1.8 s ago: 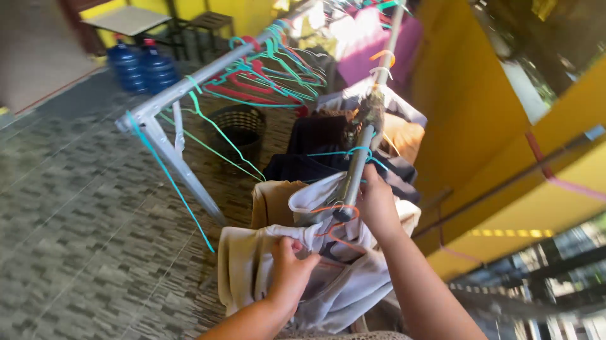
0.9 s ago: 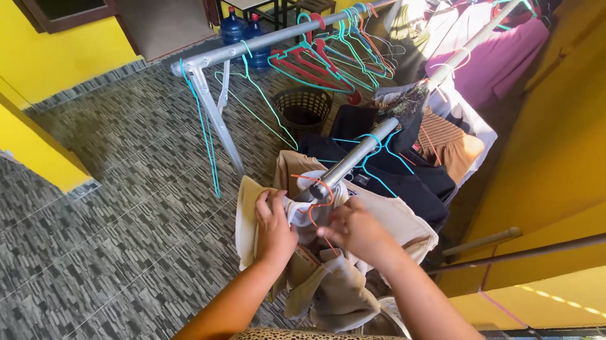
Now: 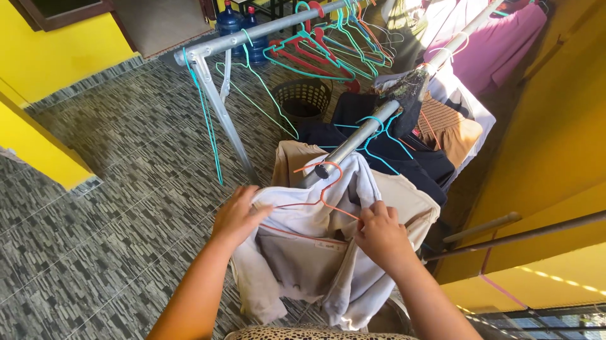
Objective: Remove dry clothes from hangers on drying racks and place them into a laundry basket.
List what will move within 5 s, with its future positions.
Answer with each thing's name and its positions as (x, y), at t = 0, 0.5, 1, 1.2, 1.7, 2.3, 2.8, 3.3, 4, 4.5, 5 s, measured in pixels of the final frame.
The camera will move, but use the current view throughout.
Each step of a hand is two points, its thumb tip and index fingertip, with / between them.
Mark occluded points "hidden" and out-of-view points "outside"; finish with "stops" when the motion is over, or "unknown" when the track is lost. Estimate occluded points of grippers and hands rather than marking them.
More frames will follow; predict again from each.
white hoodie: (308, 241) (305, 238) (297, 246) (297, 255) (289, 286) (323, 294) (333, 292) (316, 287) (137, 254) (25, 179) (48, 136)
orange wire hanger: (320, 212) (314, 216) (308, 217) (309, 196) stops
beige T-shirt: (393, 196) (393, 196) (393, 196) (393, 196) (393, 196) (393, 196) (343, 205) (346, 195) stops
left hand: (259, 203)/(256, 188) (222, 211)/(222, 195) (218, 220)/(226, 201) (233, 238)/(242, 219) (281, 267)/(293, 249) (320, 298)/(310, 284) (330, 269)/(328, 264) (304, 266)/(308, 250) (106, 305)/(89, 234) (31, 202)/(16, 189) outside
right hand: (359, 232)/(363, 223) (374, 232)/(369, 231) (372, 239)/(364, 229) (385, 240)/(373, 231) (363, 254)/(351, 234) (386, 186)/(402, 153) (393, 202)/(399, 186) (303, 330)/(301, 256) (141, 245)/(149, 212) outside (74, 160)/(72, 89)

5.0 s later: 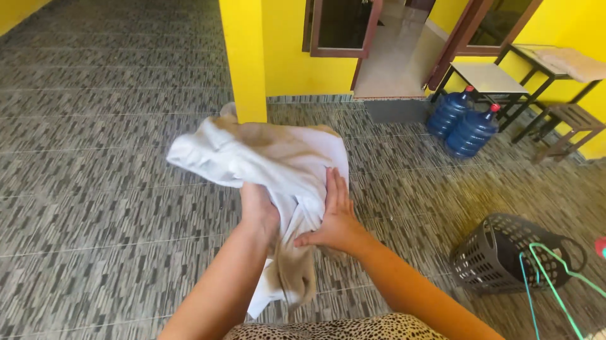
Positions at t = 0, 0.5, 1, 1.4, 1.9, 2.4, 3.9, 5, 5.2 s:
white hoodie: (279, 189) (323, 68) (415, 67) (566, 111) outside outside stops
left hand: (257, 163)/(262, 152) (314, 83)/(328, 79) (401, 71)/(414, 78) (477, 64)/(492, 70) (525, 84)/(534, 94) (532, 99)/(543, 107) outside unknown
right hand: (296, 245)/(334, 169) (331, 133)/(373, 97) (422, 122)/(440, 117) (545, 131)/(576, 136) (596, 182)/outside (559, 196)/(589, 201) outside unknown

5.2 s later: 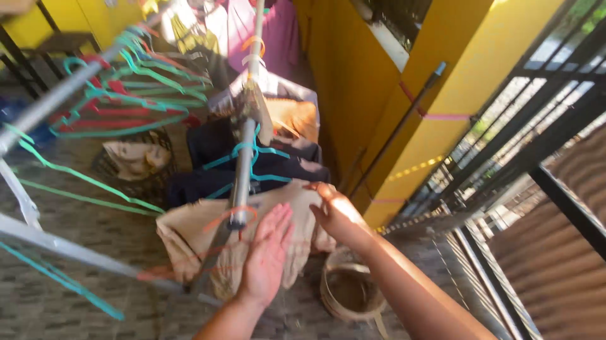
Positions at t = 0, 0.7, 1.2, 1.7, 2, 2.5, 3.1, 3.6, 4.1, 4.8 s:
beige T-shirt: (232, 236) (291, 242) (314, 248) (298, 255) (289, 272) (302, 272) (317, 247) (336, 265) (351, 238) (347, 262)
teal wire hanger: (251, 179) (251, 179) (277, 209) (289, 217) (325, 218) (342, 248) (402, 215) stops
black shirt: (227, 181) (227, 181) (227, 181) (227, 181) (227, 181) (227, 181) (242, 226) (261, 242) (282, 249) (299, 260)
teal wire hanger: (248, 153) (248, 153) (248, 153) (248, 153) (248, 153) (248, 153) (248, 153) (227, 200) (240, 204) (248, 202)
left hand: (267, 237)/(278, 209) (282, 224)/(268, 210) (283, 210)/(281, 221) (264, 214)/(262, 220) (265, 214)/(266, 213) (269, 252)/(256, 242) (284, 251)/(254, 241) (264, 205)/(239, 207) (257, 211)/(252, 213) (261, 206)/(261, 216)
right hand: (311, 209)/(306, 186) (300, 218)/(302, 218) (346, 239)/(333, 220) (354, 246)/(349, 240) (335, 250)/(334, 243) (300, 237)/(294, 230) (268, 193)/(260, 181) (326, 240)/(308, 229) (300, 213)/(282, 203) (307, 256)/(307, 229)

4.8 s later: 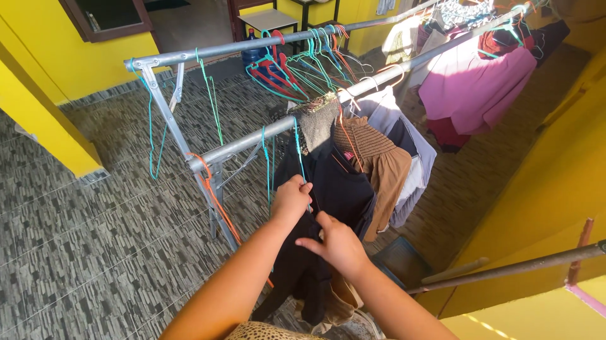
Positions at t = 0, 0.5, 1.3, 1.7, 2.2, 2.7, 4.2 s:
beige T-shirt: (341, 302) (359, 310) (343, 262) (319, 238) (334, 285) (368, 298) (315, 268)
black shirt: (303, 250) (320, 248) (304, 210) (298, 176) (315, 214) (280, 242) (238, 280)
teal wire hanger: (302, 170) (307, 194) (288, 182) (288, 185) (288, 183) (282, 153) (282, 153)
gray knitted cloth: (317, 121) (317, 121) (317, 121) (308, 121) (320, 159) (341, 210) (244, 232)
left hand: (311, 184)/(306, 191) (310, 178)/(308, 187) (290, 179)/(296, 175) (292, 189)/(296, 186) (291, 203)/(285, 187) (343, 275)/(331, 183) (300, 246)/(288, 224)
right hand: (298, 243)/(320, 228) (325, 273)/(328, 268) (321, 179)/(332, 158) (316, 152)/(323, 150) (367, 209)/(357, 213) (354, 207)/(375, 221) (331, 197)/(329, 182)

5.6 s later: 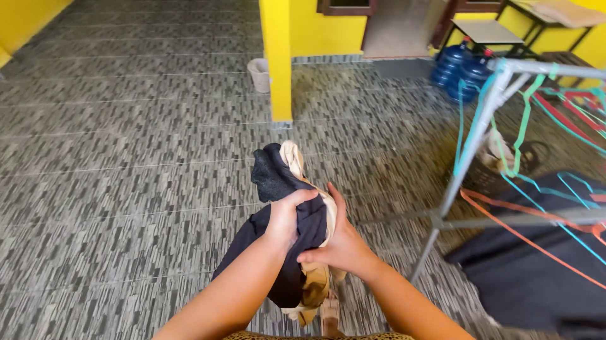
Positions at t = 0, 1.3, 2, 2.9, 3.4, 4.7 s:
beige T-shirt: (312, 255) (375, 99) (517, 95) (479, 181) stops
black shirt: (279, 236) (365, 87) (529, 90) (482, 191) stops
gray knitted cloth: (268, 170) outside outside hidden hidden hidden
left hand: (312, 192)/(311, 186) (365, 10)/(374, 11) (466, 8)/(481, 11) (503, 10)/(514, 20) (550, 24)/(560, 34) outside
right hand: (300, 262)/(334, 184) (386, 39)/(398, 23) (539, 29)/(562, 8) (517, 112)/(544, 110) (570, 88)/(600, 84) outside

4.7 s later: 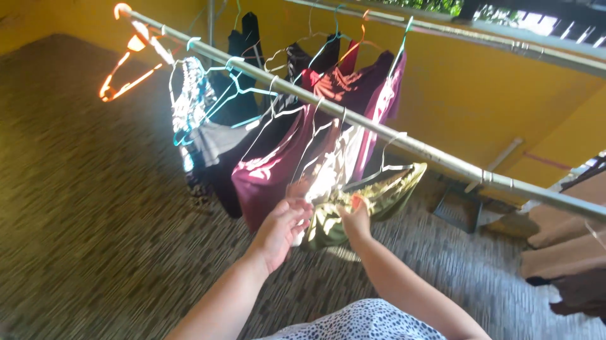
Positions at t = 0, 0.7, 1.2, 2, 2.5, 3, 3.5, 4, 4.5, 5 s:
olive green shorts: (365, 206) (379, 209) (381, 245) (447, 292) (405, 293) stops
white wire hanger: (381, 170) (385, 188) (363, 177) (377, 164) (388, 135) (342, 112) stops
cream garment: (336, 165) (336, 165) (336, 165) (336, 165) (336, 165) (354, 173) (352, 173) (348, 197) (336, 196) (344, 189)
thin silver wire hanger: (341, 132) (341, 132) (341, 132) (341, 132) (341, 132) (371, 143) (362, 144) (327, 155) (295, 140) (300, 136)
left hand: (300, 211)/(304, 204) (373, 215)/(375, 217) (373, 184)/(365, 189) (368, 200)/(381, 196) (372, 191)/(382, 186) (369, 163)/(380, 158) (371, 162)/(376, 168) (351, 160)/(346, 167) (323, 150)/(331, 152) (315, 148)/(327, 145)
right hand: (338, 207)/(354, 197) (337, 229)/(344, 225) (395, 252)/(402, 259) (545, 320)/outside (509, 277)/(551, 287) (354, 163)/(368, 161) (332, 199)/(346, 203) (329, 226)/(334, 230) (345, 165)/(362, 167) (357, 170)/(354, 187)

